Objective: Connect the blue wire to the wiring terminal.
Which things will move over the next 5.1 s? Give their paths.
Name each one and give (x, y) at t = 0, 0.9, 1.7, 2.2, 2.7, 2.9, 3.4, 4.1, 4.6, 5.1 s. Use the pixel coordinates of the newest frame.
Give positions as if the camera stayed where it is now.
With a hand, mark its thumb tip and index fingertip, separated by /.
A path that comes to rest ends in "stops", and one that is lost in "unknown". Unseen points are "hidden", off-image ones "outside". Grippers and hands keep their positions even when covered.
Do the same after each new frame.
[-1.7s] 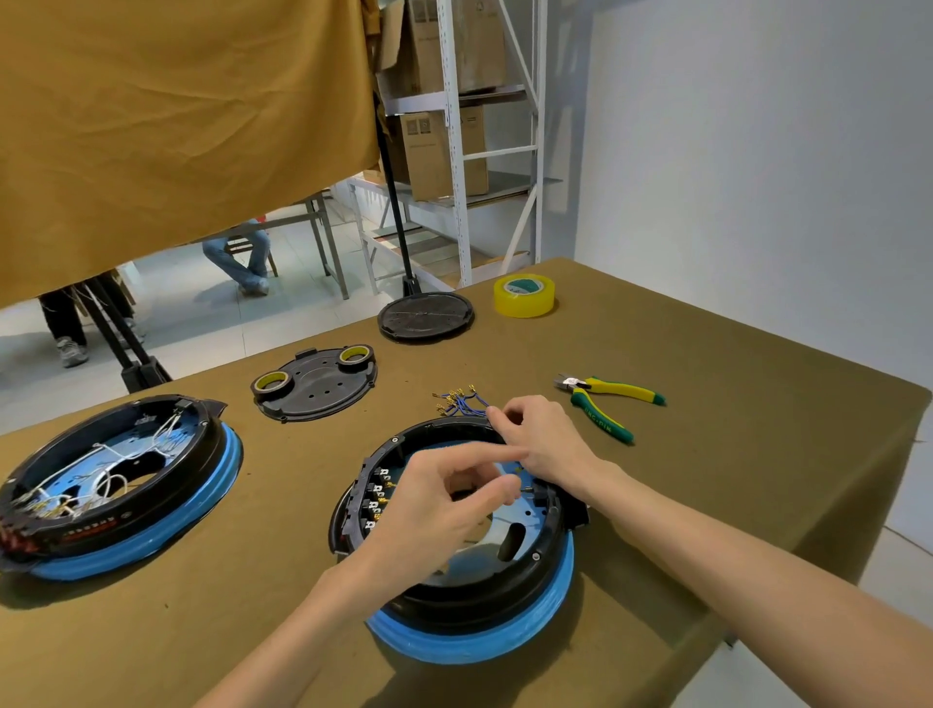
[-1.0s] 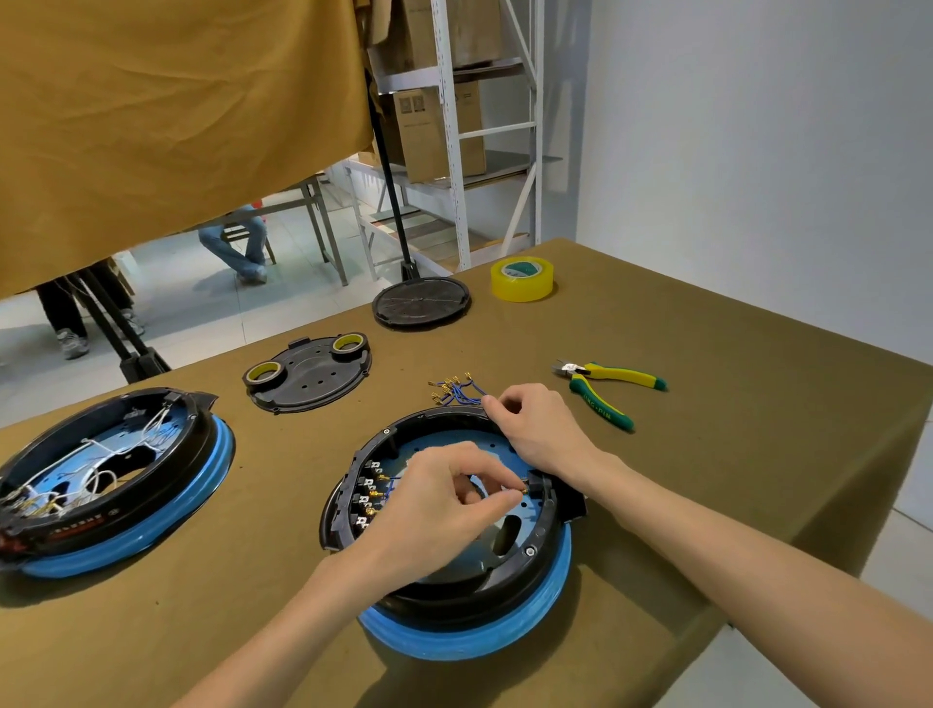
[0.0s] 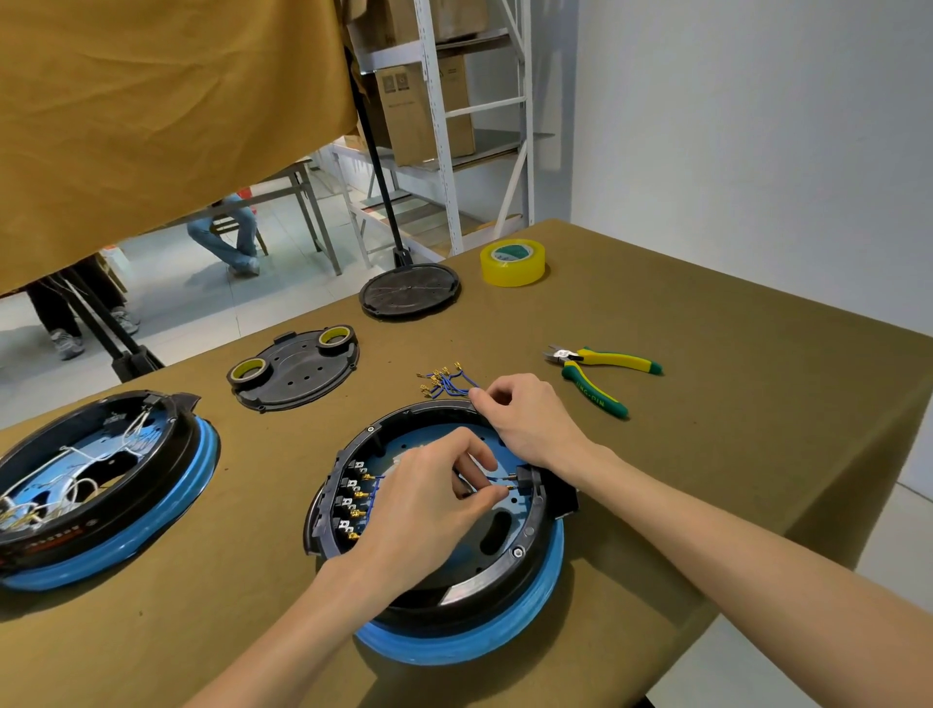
long blue wire: (474, 489) (484, 494) (500, 488) (482, 493) (502, 489) (502, 486) (458, 521) (447, 536) stops
blue jumper wire with several brass terminals: (446, 380) (446, 380) (446, 380) (446, 380) (446, 380) (446, 380) (446, 380) (446, 380) (458, 362) (457, 361)
left hand: (507, 486)/(493, 471) (484, 491)/(478, 492) (500, 481)/(503, 499) (482, 469)/(491, 466) (498, 471)/(504, 481) (502, 463)/(503, 475) (477, 452)/(478, 446) (379, 433)/(392, 413) stops
right hand: (472, 384)/(483, 419) (472, 386)/(485, 419) (473, 386)/(483, 420) (471, 385)/(479, 416) (471, 385)/(481, 418) (473, 386)/(481, 418) (472, 387)/(482, 419) (474, 369)/(479, 379) (486, 354)/(487, 359) (494, 370)/(492, 378)

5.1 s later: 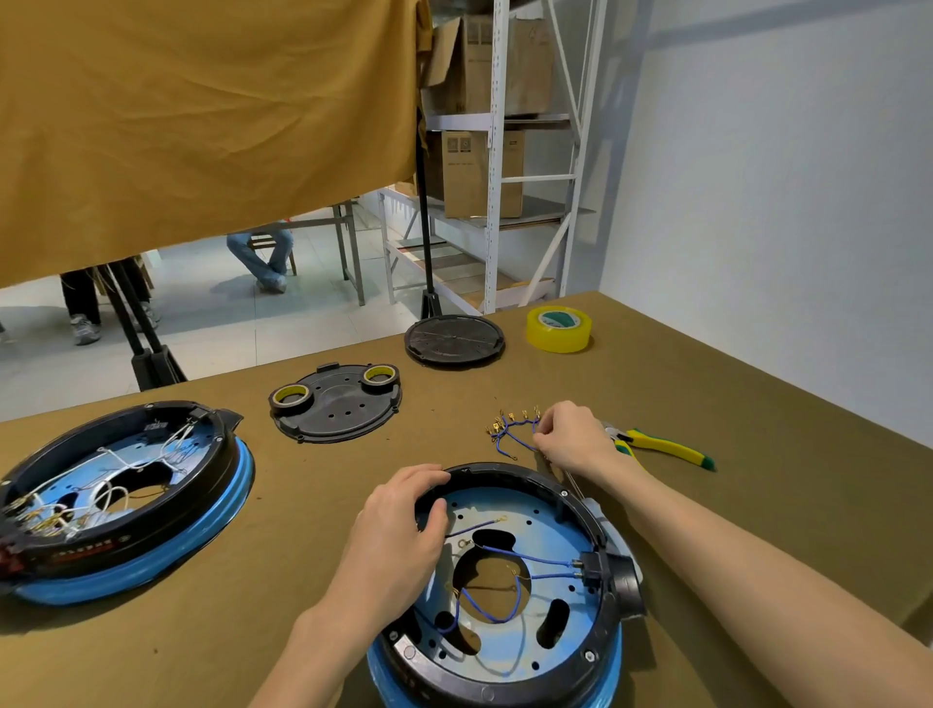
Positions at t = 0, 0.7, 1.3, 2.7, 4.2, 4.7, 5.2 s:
short blue wire: hidden hidden (533, 439) (504, 506) (496, 550) (480, 545) (477, 545)
left hand: (438, 494)/(452, 468) (439, 494)/(452, 468) (440, 494)/(452, 467) (459, 479)/(467, 467) (414, 488)/(434, 479) (408, 497)/(410, 488) (410, 499)/(398, 512)
right hand: (543, 438)/(541, 445) (525, 442)/(530, 445) (519, 419)/(521, 434) (469, 463)/(454, 494) (455, 518)/(451, 525) (430, 524)/(429, 533) (423, 519)/(422, 526)

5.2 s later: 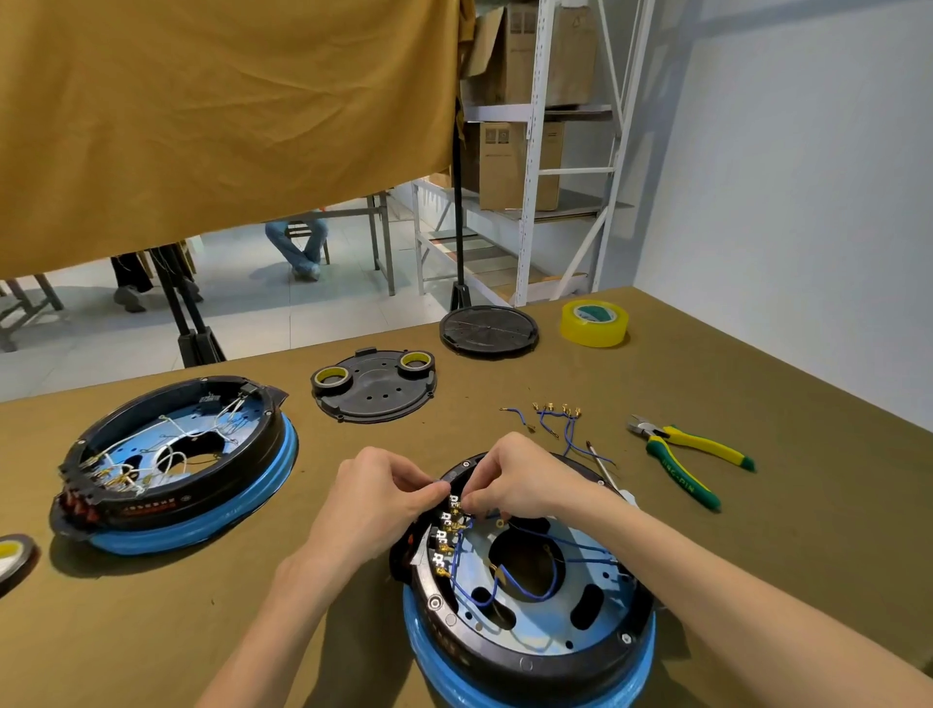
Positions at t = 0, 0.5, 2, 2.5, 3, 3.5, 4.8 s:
short blue wire: (513, 527) (515, 528) hidden hidden hidden hidden (475, 519)
left hand: (449, 479)/(437, 491) (447, 479)/(438, 488) (449, 475)/(433, 487) (450, 475)/(435, 486) (452, 477)/(437, 487) (439, 512)/(427, 529) (470, 514)/(423, 503)
right hand: (461, 499)/(460, 505) (460, 501)/(460, 506) (448, 523)/(451, 515) (453, 521)/(458, 521) (448, 514)/(452, 514) (450, 512)/(453, 521) (465, 496)/(460, 506)

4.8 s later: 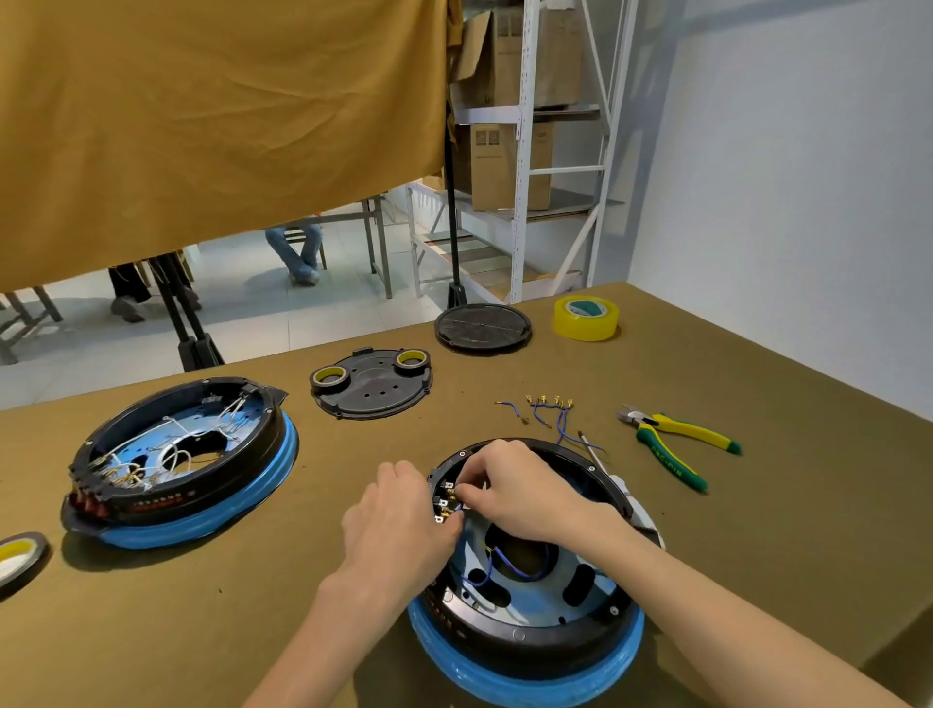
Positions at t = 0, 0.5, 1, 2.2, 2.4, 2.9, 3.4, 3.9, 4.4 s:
short blue wire: (469, 505) (465, 501) (461, 496) (480, 493) (489, 489) (486, 495) (497, 485) stops
left hand: (464, 500)/(419, 490) (468, 490)/(421, 490) (469, 487)/(422, 484) (473, 484)/(428, 471) (473, 483)/(429, 474) (470, 481)/(429, 484) (476, 473)/(428, 487) (476, 472)/(431, 473) (475, 471)/(429, 471)
right hand: (460, 483)/(455, 493) (453, 486)/(455, 498) (456, 484)/(453, 491) (482, 475)/(466, 490) (488, 432)/(484, 476) (503, 494)/(496, 495) (509, 444)/(507, 458) (522, 425)/(528, 418) (522, 402)/(522, 401)

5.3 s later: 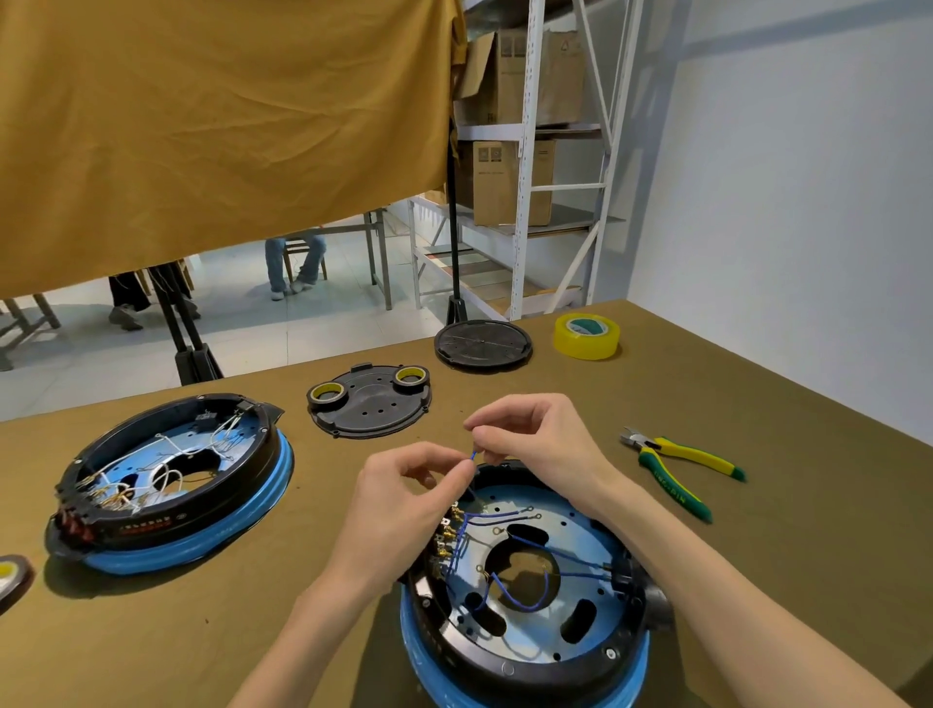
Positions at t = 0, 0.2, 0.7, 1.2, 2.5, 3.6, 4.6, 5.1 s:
round black and blue appliance base: (522, 588) (522, 588) (522, 588) (521, 592) (524, 596) (526, 598) (516, 590) (473, 592)
short blue wire: (475, 454) (470, 458) (491, 481) (454, 560) (475, 574) hidden (451, 544) (451, 544)
left hand: (468, 461)/(474, 462) (468, 462)/(476, 463) (445, 465)/(454, 476) (428, 516)/(428, 514) (427, 523)/(426, 519) (428, 524)/(425, 525) (441, 507)/(420, 491) (406, 496)/(405, 493)
right hand: (475, 434)/(466, 426) (472, 447)/(461, 430) (483, 448)/(469, 446) (457, 538)/(460, 535) (453, 540)/(463, 530) (449, 545)/(458, 565) (516, 428)/(511, 434) (520, 469)/(529, 474)

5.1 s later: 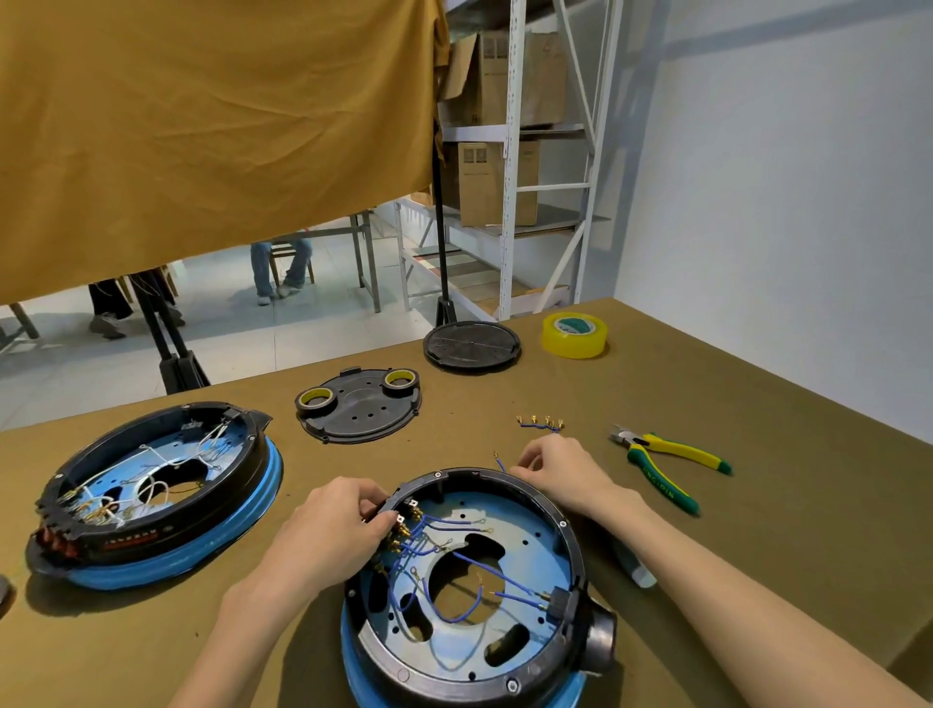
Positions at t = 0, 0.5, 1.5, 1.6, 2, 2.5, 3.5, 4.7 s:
round black and blue appliance base: (466, 594) (473, 596) (479, 586) stops
short blue wire: (504, 469) (495, 433) (454, 495) (449, 496) (438, 510) (423, 549) (410, 558) (417, 535)
left hand: (397, 500)/(396, 497) (404, 503)/(398, 502) (440, 468)/(442, 480) (438, 473)/(440, 482) (433, 482)/(432, 483) (385, 479)/(395, 485) (388, 483)/(395, 491) (388, 483)/(392, 494)
right hand: (511, 469)/(520, 474) (502, 438)/(501, 453) (464, 500)/(467, 505) (459, 503)/(462, 508) (448, 511)/(442, 505) (422, 546)/(414, 553) (396, 537)/(403, 547) (408, 513)/(416, 512)

